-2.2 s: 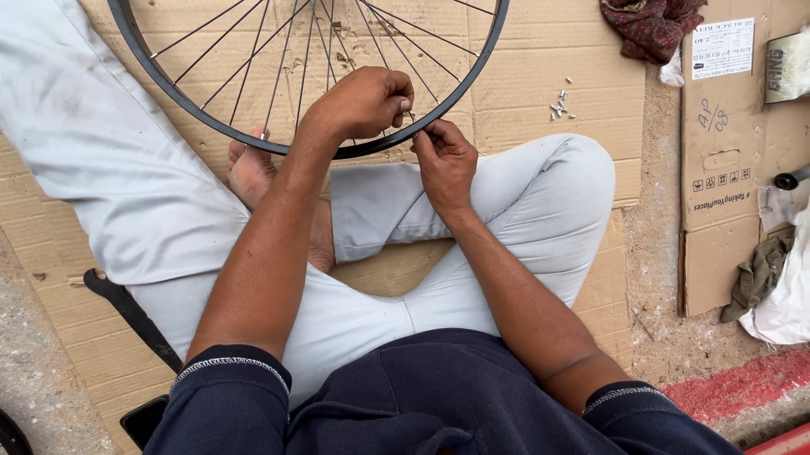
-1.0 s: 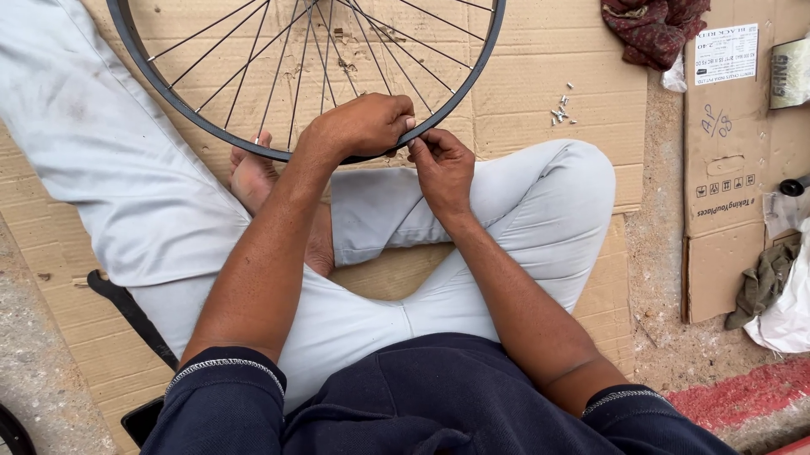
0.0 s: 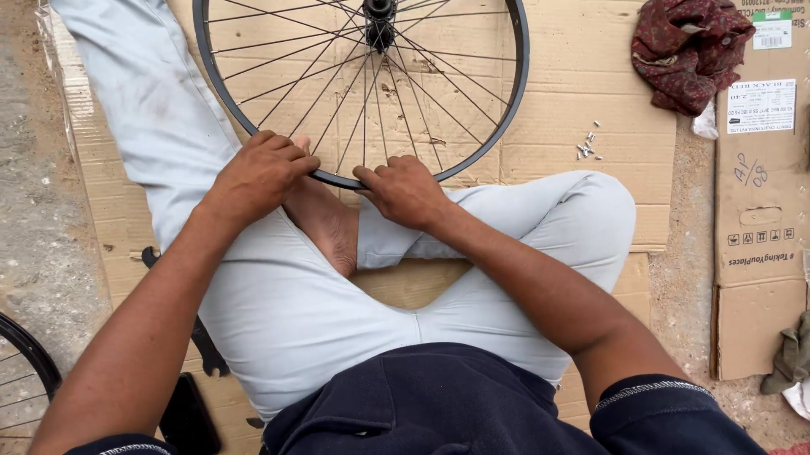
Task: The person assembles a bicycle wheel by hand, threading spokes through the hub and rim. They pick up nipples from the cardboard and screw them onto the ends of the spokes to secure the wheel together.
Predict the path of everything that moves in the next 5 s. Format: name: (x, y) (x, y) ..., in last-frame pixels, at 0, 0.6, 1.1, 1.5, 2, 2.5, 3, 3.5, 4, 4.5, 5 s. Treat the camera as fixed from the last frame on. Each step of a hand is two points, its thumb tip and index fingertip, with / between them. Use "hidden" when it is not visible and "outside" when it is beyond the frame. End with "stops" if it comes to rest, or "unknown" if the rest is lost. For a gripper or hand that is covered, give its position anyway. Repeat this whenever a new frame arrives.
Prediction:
black spoked bicycle wheel: (372, 38) (351, 28) (347, 33) (356, 32) (352, 42) (345, 37) stops
small silver spoke nipple: hidden hidden hidden hidden (588, 84) (445, 162) (448, 160) (448, 163) hidden hidden hidden
left hand: (301, 177)/(316, 168) (380, 101)/(383, 98) (376, 81)/(395, 87) (416, 126)/(421, 127) (437, 138)/(438, 129) (433, 136)/(432, 121) (434, 138)/(432, 121) (443, 144)/(429, 125) stops
right hand: (363, 192)/(360, 171) (398, 23)/(393, 12) (490, 54)/(485, 63) (600, 99)/(602, 93) (579, 93)/(576, 88) (448, 162)/(454, 158) (449, 159)/(455, 156) (455, 156)/(458, 153) (477, 138)/(466, 136) (475, 137)/(466, 133) (477, 141)/(476, 139)

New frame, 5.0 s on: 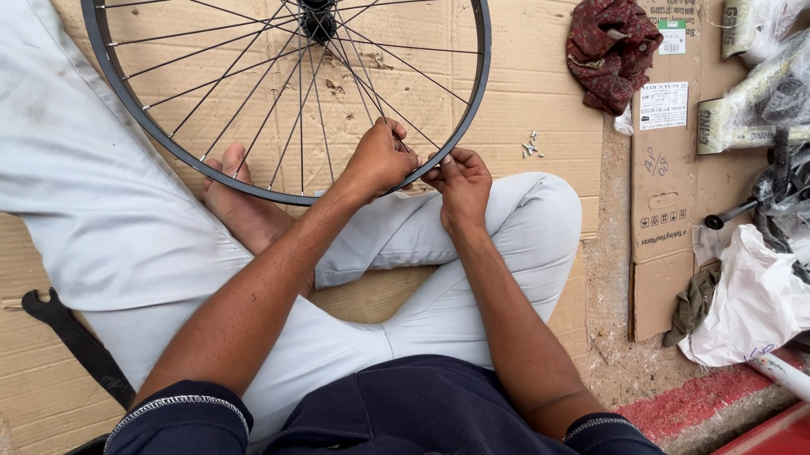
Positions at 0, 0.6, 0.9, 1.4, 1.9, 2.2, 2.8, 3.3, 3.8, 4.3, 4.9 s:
black spoked bicycle wheel: (310, 33) (303, 36) (305, 37) (304, 44) (300, 38) (301, 42) (306, 45) (315, 43) (317, 50) (322, 42) (320, 41)
small silver spoke nipple: hidden hidden hidden hidden hidden hidden hidden hidden (558, 118) (417, 200) (414, 182)
left hand: (417, 157)/(403, 135) (413, 158)/(399, 134) (410, 158)/(399, 138) (408, 162)/(397, 142) (406, 162)/(394, 140) (403, 161)/(392, 141) (415, 160)/(393, 142) (419, 151)/(397, 133) (378, 172)/(351, 163) (415, 144)/(408, 140) (417, 149)/(407, 145)
right hand: (447, 153)/(445, 151) (442, 153)/(432, 148) (489, 99)/(496, 86) (469, 77)/(475, 55) (465, 31)/(463, 11) (475, 26)/(472, 17) (559, 145)/(558, 142) (535, 128)/(533, 120) (563, 119)/(558, 111) (420, 205)/(416, 198) (416, 182)/(412, 179)

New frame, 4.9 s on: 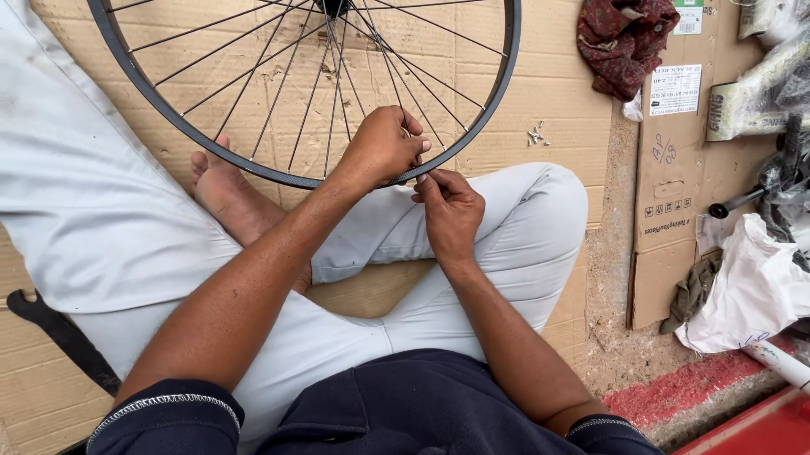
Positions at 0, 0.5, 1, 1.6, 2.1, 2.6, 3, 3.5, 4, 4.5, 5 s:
black spoked bicycle wheel: (323, 20) (328, 18) (330, 12) (333, 11) (335, 9) (334, 10) (333, 12) (327, 5) (321, 8) (313, 15) (309, 16)
left hand: (425, 141)/(414, 136) (428, 144)/(415, 138) (423, 152)/(417, 143) (422, 140)/(416, 154) (431, 154)/(420, 162) (435, 153)/(416, 161) (431, 156)/(412, 170) (411, 170)/(378, 185) (284, 107)/(261, 115) (340, 57)/(344, 68) (340, 55)/(348, 67)
right hand: (423, 176)/(419, 173) (424, 174)/(422, 172) (431, 174)/(430, 167) (427, 177)/(427, 173) (428, 177)/(427, 172) (426, 174)/(426, 170) (426, 177)/(426, 175) (453, 161)/(441, 130) (371, 61)/(368, 39) (377, 32)/(361, 26) (435, 0)/(433, 21)

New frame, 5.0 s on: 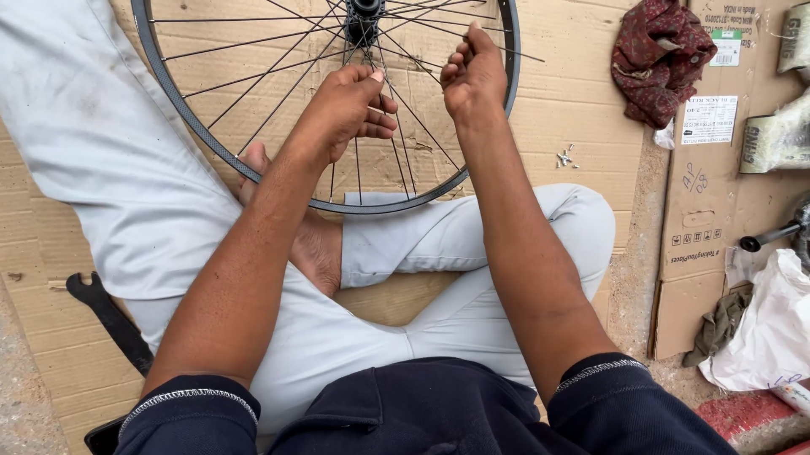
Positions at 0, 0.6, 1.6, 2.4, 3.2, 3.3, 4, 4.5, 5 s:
small silver spoke nipple: hidden (571, 140) (457, 187) (461, 180) (460, 182) hidden hidden hidden hidden
left hand: (380, 71)/(386, 82) (424, 145)/(424, 144) (450, 156)/(443, 135) (451, 158)/(443, 137) (461, 164)/(448, 140) (461, 164)/(446, 141) (454, 168)/(437, 142) (451, 157)/(440, 135) (454, 157)/(444, 137)
right hand: (469, 23)/(466, 42) (579, 136)/(582, 135) (459, 185)/(469, 184) (463, 181)/(471, 183) (471, 177)/(471, 176) (503, 167)/(504, 164) (569, 151)/(568, 148) (459, 183)/(457, 178) (459, 177)/(455, 176)

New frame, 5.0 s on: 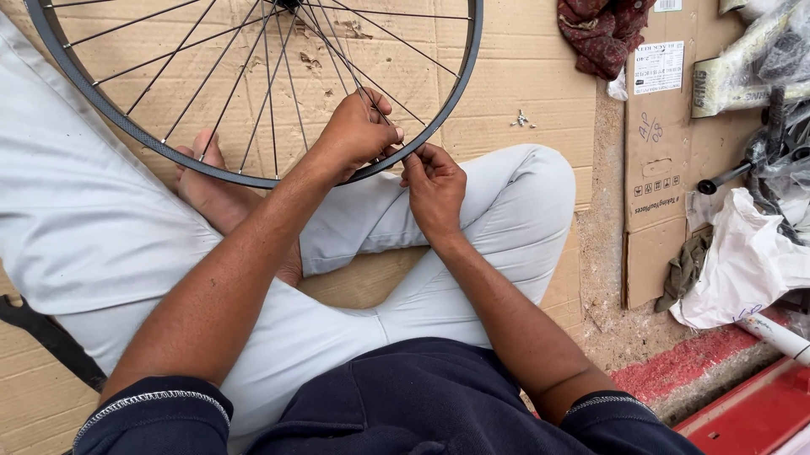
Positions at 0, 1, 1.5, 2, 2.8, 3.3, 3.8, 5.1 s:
small silver spoke nipple: (405, 154) (405, 156) (404, 160) (443, 151) (406, 164) (408, 162) (408, 160) (401, 143)
left hand: (400, 132)/(387, 111) (397, 141)/(379, 117) (361, 141)/(324, 136) (402, 114)/(397, 115) (405, 124)/(392, 105) (404, 124)/(389, 105) (404, 124)/(392, 109) (406, 132)/(393, 146)
right hand: (407, 152)/(404, 151) (404, 157)/(402, 156) (407, 158)/(404, 157) (447, 141)/(435, 141) (408, 163)/(415, 161) (409, 161)/(415, 160) (409, 157)/(418, 153) (404, 156)/(403, 152)

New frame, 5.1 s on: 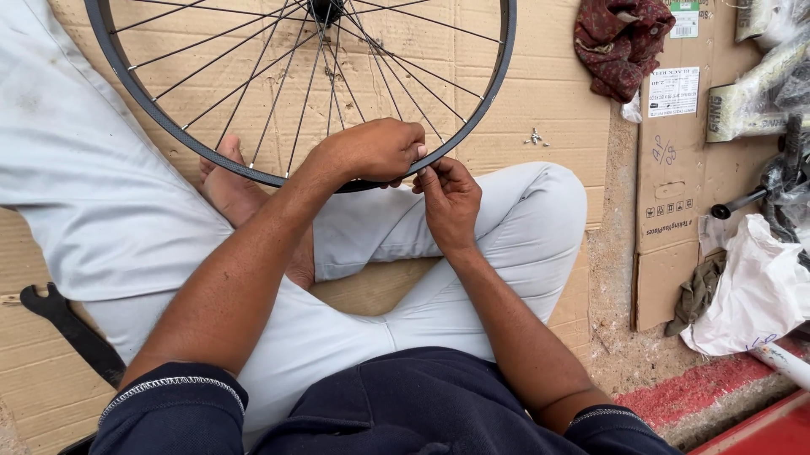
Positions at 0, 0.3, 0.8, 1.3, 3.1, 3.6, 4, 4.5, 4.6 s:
black spoked bicycle wheel: (318, 23) (308, 19) (311, 23) (310, 23) (305, 55) (277, 54) (277, 59) (287, 56) (285, 57)
left hand: (428, 147)/(413, 159) (420, 151)/(405, 164) (336, 89)/(324, 96) (350, 65)/(353, 73) (393, 137)/(393, 139) (400, 138)/(402, 133) (407, 139)/(401, 121) stops
right hand: (424, 169)/(423, 165) (466, 154)/(473, 137) (374, 206)/(381, 190) (422, 12)/outside unknown

